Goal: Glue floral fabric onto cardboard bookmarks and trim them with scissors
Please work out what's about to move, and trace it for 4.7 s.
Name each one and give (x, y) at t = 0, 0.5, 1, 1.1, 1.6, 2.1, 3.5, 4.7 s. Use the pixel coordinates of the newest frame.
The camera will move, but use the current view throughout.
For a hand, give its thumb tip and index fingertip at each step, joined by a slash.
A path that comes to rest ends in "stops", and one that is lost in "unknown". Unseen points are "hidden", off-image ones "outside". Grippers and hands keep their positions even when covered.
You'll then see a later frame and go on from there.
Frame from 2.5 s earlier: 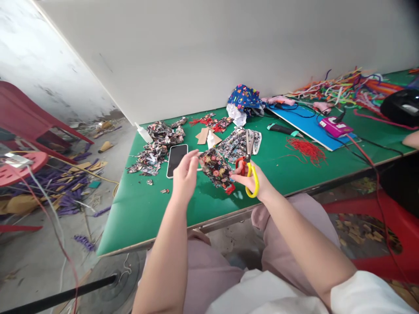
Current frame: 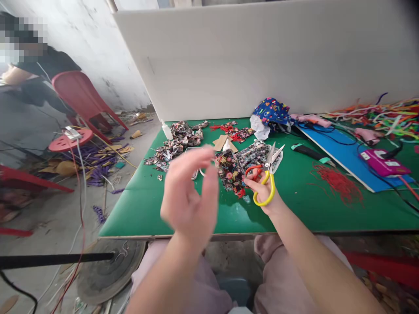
black floral fabric bookmark with red tassel: (230, 172) (237, 172) (237, 170) (232, 166) (206, 158) (212, 164) (225, 158) (206, 153)
scissors with yellow and red handles: (266, 174) (273, 173) (273, 173) (273, 173) (258, 185) (262, 186) (280, 173) (260, 187)
left hand: (203, 172)/(187, 146) (242, 178)/(239, 175) (245, 181)/(242, 179) (241, 177)/(239, 175) (218, 162)/(211, 157) (230, 168)/(223, 158) (232, 169)/(227, 161) (225, 159)/(218, 153)
right hand: (245, 178)/(255, 175) (250, 177)/(258, 174) (251, 178)/(259, 175) (252, 177)/(259, 176) (246, 192)/(246, 183) (247, 189)/(251, 185) (264, 170)/(263, 175) (245, 201)/(250, 191)

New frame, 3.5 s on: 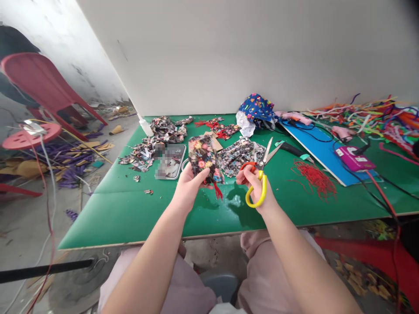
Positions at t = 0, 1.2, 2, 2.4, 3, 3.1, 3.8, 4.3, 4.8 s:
black floral fabric bookmark with red tassel: (204, 158) (178, 153) (182, 157) (183, 157) (182, 155) (184, 155) (186, 155) (183, 152) (179, 151)
scissors with yellow and red handles: (260, 172) (239, 187) (238, 198) (239, 199) (237, 201) (238, 201) (239, 201) (238, 201) (234, 198)
left hand: (211, 169)/(207, 161) (199, 160)/(193, 153) (206, 168)/(193, 151) (205, 166)/(195, 150) (205, 167)/(191, 148) (207, 167)/(195, 149) (207, 168)/(199, 154) (205, 167)/(197, 163) (200, 165)/(192, 150)
right hand: (244, 169)/(244, 174) (223, 203)/(230, 191) (228, 211)/(231, 206) (232, 211)/(231, 208) (228, 214)/(232, 210) (230, 213)/(234, 210) (231, 211)/(238, 211) (231, 214)/(240, 212) (222, 218)/(230, 208)

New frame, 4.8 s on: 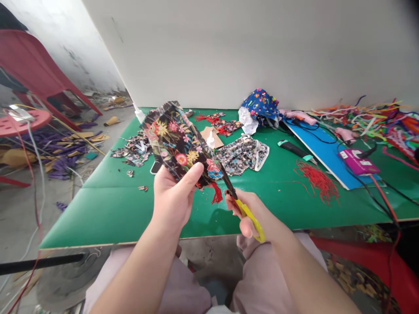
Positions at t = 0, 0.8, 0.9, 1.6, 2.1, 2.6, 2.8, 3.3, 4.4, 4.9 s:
black floral fabric bookmark with red tassel: (179, 145) (168, 139) (168, 139) (170, 142) (185, 144) (197, 149) (199, 150) stops
scissors with yellow and red handles: (236, 200) (243, 190) (254, 188) (242, 198) (236, 206) (240, 205) stops
left hand: (203, 162)/(194, 145) (191, 157)/(186, 144) (192, 158)/(186, 144) (192, 158)/(187, 149) (203, 163)/(199, 158) (214, 167)/(210, 163) (214, 168)/(209, 161) stops
right hand: (223, 221)/(231, 210) (230, 198)/(243, 193) (234, 196)/(243, 188) (231, 227)/(229, 190) (220, 241)/(225, 201) (244, 238)/(227, 203) (246, 235)/(227, 204) (246, 226)/(227, 208) (236, 215)/(224, 208) (259, 244)/(224, 205)

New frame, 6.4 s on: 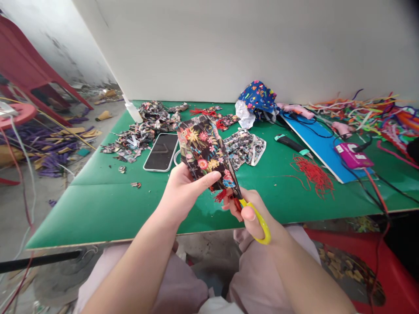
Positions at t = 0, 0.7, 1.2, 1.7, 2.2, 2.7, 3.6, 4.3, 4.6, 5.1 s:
black floral fabric bookmark with red tassel: (204, 154) (203, 154) (203, 160) (191, 161) (185, 146) (202, 159) (203, 160) (202, 160) stops
scissors with yellow and red handles: (241, 199) (240, 199) (241, 205) (246, 214) (238, 210) (236, 203) (239, 202) (238, 202) (237, 202) (235, 203)
left hand: (220, 174)/(216, 165) (220, 173)/(215, 164) (214, 176)/(211, 173) (200, 177)/(195, 174) (201, 171)/(197, 160) (213, 181)/(204, 163) (219, 182)/(212, 168) (217, 182)/(211, 167) (213, 167)/(210, 164) (209, 166)/(207, 162)
right hand: (251, 215)/(224, 204) (244, 214)/(225, 207) (233, 214)/(223, 207) (262, 268)/(229, 213) (254, 253)/(225, 215) (255, 237)/(221, 210) (251, 216)/(216, 207) (242, 211)/(224, 212) (239, 212)/(223, 212) (252, 233)/(216, 207)

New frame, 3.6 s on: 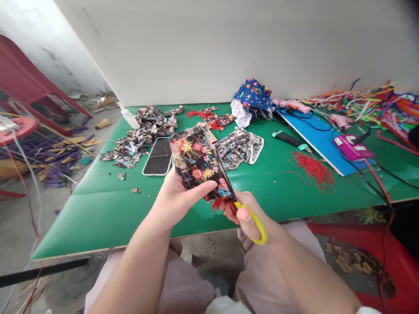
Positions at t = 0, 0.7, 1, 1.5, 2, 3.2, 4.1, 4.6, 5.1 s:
black floral fabric bookmark with red tassel: (198, 162) (197, 163) (196, 165) (196, 165) (207, 174) (208, 176) (205, 178) (212, 185) (211, 185)
left hand: (215, 183)/(208, 169) (214, 183)/(207, 169) (207, 168)/(205, 165) (204, 168)/(202, 164) (216, 179)/(213, 176) (218, 180)/(215, 178) (212, 171)/(207, 169) (219, 179)/(215, 174) (220, 179)/(216, 174)
right hand: (247, 216)/(215, 208) (238, 211)/(223, 213) (235, 213)/(222, 213) (249, 233)/(214, 208) (254, 221)/(221, 206) (243, 209)/(233, 215) (250, 229)/(220, 208) (252, 214)/(218, 206) (243, 208)/(231, 214)

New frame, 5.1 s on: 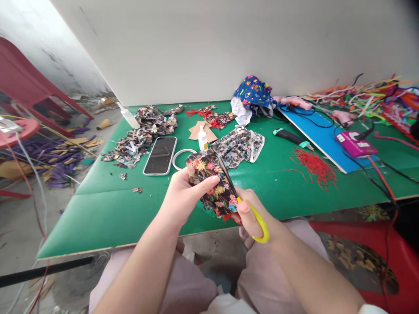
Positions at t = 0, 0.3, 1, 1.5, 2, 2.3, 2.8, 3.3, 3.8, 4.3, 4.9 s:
black floral fabric bookmark with red tassel: (211, 184) (212, 184) (212, 184) (213, 185) (219, 189) (219, 189) (218, 190) (218, 189) (216, 189) (219, 192) (216, 189)
left hand: (220, 178)/(216, 173) (219, 178)/(216, 173) (219, 178)/(216, 174) (221, 180)/(218, 175) (228, 186)/(224, 181) (227, 185)/(224, 181) (226, 186)/(223, 182) (226, 185)/(222, 182) (225, 184)/(222, 181) (228, 188)/(225, 185) (224, 184)/(222, 182)
right hand: (243, 207)/(231, 213) (240, 203)/(226, 210) (248, 214)/(228, 210) (250, 224)/(210, 193) (254, 214)/(211, 188) (249, 208)/(211, 190) (245, 204)/(213, 196) (241, 199)/(215, 197) (253, 214)/(213, 189) (253, 209)/(214, 191) (250, 205)/(221, 198)

